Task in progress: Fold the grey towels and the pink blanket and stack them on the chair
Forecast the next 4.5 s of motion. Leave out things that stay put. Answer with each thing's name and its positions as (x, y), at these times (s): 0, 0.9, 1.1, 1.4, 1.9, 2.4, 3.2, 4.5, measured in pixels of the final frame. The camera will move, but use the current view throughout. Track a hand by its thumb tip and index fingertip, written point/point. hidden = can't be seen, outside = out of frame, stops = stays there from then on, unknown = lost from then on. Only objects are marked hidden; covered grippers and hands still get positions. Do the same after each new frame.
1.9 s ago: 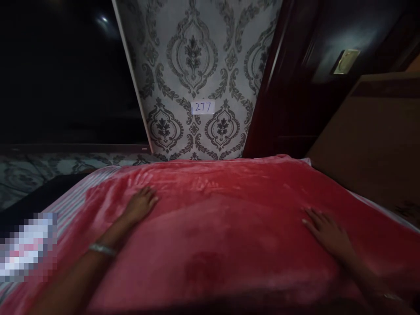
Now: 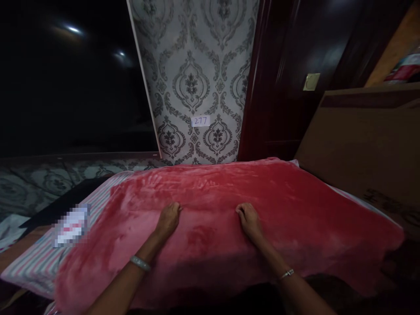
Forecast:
pink fleece blanket: (220, 223) (231, 219) (231, 216) (225, 214) (226, 220) (228, 223) (234, 220) (230, 224)
left hand: (178, 209)/(179, 214) (182, 217)/(184, 221) (167, 221)/(169, 224) (101, 230)/(105, 230) (100, 231)/(108, 219) (92, 233)/(94, 231) (106, 226)/(105, 224) (83, 217)/(85, 217)
right hand: (238, 211)/(236, 214) (208, 218)/(206, 221) (208, 219)/(207, 223) (208, 220)/(208, 222) (207, 220)/(206, 222) (210, 216)/(208, 218) (234, 223)/(232, 218) (245, 211)/(243, 213)

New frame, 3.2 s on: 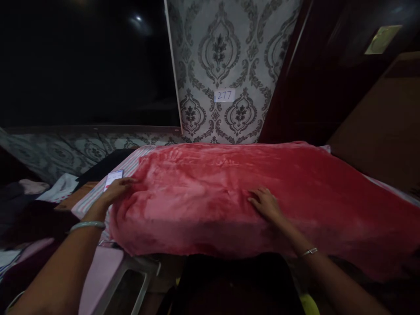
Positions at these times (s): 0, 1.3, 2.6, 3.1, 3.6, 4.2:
pink fleece blanket: (249, 194) (246, 196) (244, 193) (255, 195) (260, 197) (262, 182)
left hand: (138, 185)/(136, 183) (121, 175)/(122, 175) (116, 168)/(112, 167) (117, 167)/(116, 166) (114, 140)/(115, 140) (115, 83)/(116, 83)
right hand: (249, 197)/(247, 193) (262, 187)/(260, 189) (242, 200)/(240, 193) (253, 187)/(249, 191) (272, 165)/(270, 170) (298, 139)/(299, 141)

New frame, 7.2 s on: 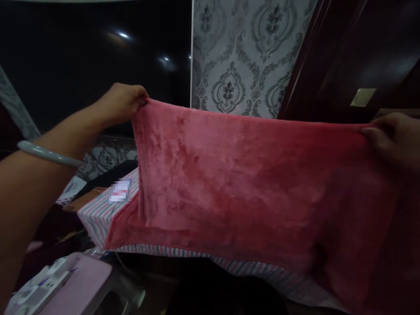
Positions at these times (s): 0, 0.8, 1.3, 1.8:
pink fleece blanket: (276, 197) (239, 196) (236, 197) (230, 197)
left hand: (145, 101)/(147, 103) (169, 160)/(170, 162) (174, 163)/(174, 162) (151, 193)/(152, 197)
right hand: (355, 129)/(359, 131) (253, 165)/(254, 167) (249, 174)/(250, 176) (220, 217)/(213, 217)

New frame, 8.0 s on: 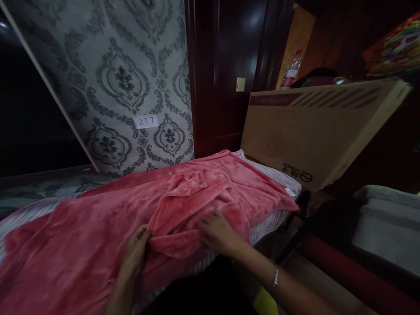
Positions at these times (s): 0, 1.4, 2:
pink fleece blanket: (164, 219) (176, 218) (172, 224)
left hand: (155, 229)/(156, 228) (210, 184)/(211, 182) (199, 233)/(197, 208)
right hand: (202, 237)/(196, 234) (217, 179)/(213, 179) (228, 166)/(226, 165)

